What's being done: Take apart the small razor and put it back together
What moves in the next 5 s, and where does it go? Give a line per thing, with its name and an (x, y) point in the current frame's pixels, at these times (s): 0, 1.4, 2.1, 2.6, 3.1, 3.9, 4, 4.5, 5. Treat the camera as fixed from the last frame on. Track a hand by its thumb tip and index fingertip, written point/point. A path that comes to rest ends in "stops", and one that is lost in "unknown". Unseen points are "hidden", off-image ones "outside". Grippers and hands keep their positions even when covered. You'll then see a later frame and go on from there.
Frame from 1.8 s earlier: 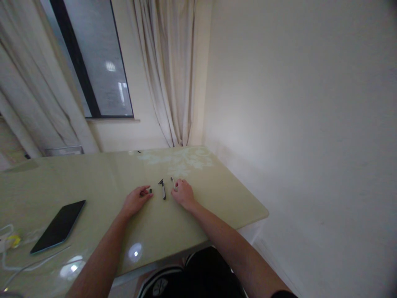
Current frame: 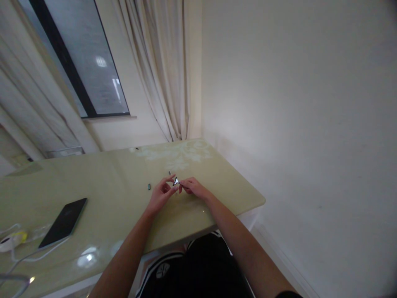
black and silver razor handle: (179, 183) (208, 167) (203, 168) (185, 175) (180, 181) stops
small razor blade cartridge: (150, 186) (150, 186) (150, 186) (148, 187) (172, 184) (171, 179) (171, 180) (169, 183) (169, 180)
small razor blade cartridge: (174, 180) (200, 176) (202, 175) stops
left hand: (176, 186)/(175, 176) (201, 182)/(200, 175) (160, 181)/(155, 176) (157, 186)/(154, 185) (177, 186)/(175, 179) (172, 182)/(174, 186) (172, 182)/(174, 184) (172, 183)/(171, 188) (169, 181)/(172, 179)
right hand: (180, 181)/(180, 192) (212, 161)/(204, 171) (204, 162)/(198, 173) (183, 170)/(181, 182) (173, 183)/(170, 184) (172, 183)/(171, 181) (172, 183)/(172, 182) (173, 186)/(170, 181) (173, 183)/(173, 177)

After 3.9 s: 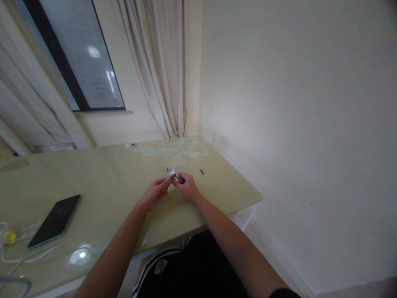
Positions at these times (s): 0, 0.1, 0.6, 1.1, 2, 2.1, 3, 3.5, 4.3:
left hand: (171, 179)/(172, 183) (170, 179)/(172, 182) (171, 180)/(169, 185) (168, 178)/(171, 176) stops

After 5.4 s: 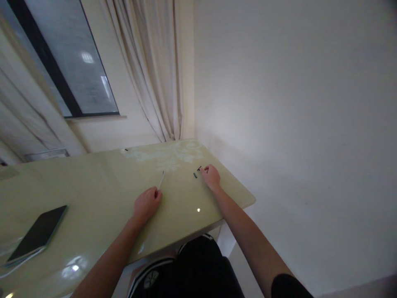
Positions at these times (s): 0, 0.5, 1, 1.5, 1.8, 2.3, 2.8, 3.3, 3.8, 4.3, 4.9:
thin white brush with dark bristles: (161, 183) (206, 170) (205, 174) (177, 181) (178, 183) (180, 182) (177, 178) (173, 183) (174, 184) (173, 178) (174, 184)
small razor blade cartridge: (195, 175) (195, 175) (189, 178) (167, 182) (166, 184) (171, 184) (162, 181) stops
left hand: (159, 191)/(157, 199) (194, 179)/(195, 185) (189, 180)/(188, 177) (170, 184)/(164, 180) (169, 184)/(164, 185) (174, 188)/(172, 179) (167, 184)/(161, 180) stops
right hand: (202, 168)/(204, 171) (206, 163)/(203, 173) (206, 164)/(198, 172) (167, 177)/(168, 186) (169, 181)/(172, 184) (170, 182)/(171, 185) (174, 177)/(171, 179) (171, 180)/(168, 178) stops

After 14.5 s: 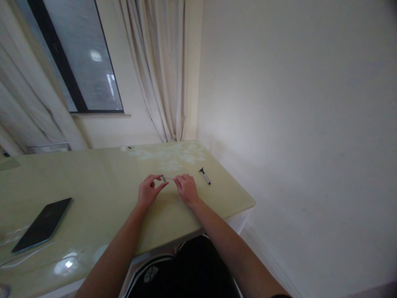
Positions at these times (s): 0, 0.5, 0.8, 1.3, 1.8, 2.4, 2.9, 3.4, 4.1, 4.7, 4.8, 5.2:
thin white brush with dark bristles: (175, 180) (175, 180) (175, 179) (175, 179) (176, 178) (177, 180) (177, 179) (192, 168) (212, 170) (210, 174) stops
small razor blade cartridge: (164, 179) (164, 180) (165, 180) (165, 179) (165, 179) (166, 180) (166, 180) (170, 185) (194, 180) (192, 177) stops
left hand: (167, 181)/(163, 176) (167, 182)/(163, 176) (168, 183)/(164, 177) (169, 183)/(165, 177) (169, 183)/(165, 177) (169, 183)/(165, 177) (169, 183)/(165, 177) (171, 189)/(170, 183) (195, 181)/(192, 178) stops
right hand: (173, 180)/(174, 181) (173, 179)/(174, 180) (174, 179)/(175, 180) (174, 179)/(176, 180) (174, 179)/(175, 180) (175, 178)/(176, 180) (174, 179)/(176, 180) (189, 171)/(186, 168) (211, 169)/(212, 171) (212, 174)/(212, 173) (213, 175)/(212, 174) (215, 176)/(214, 175)

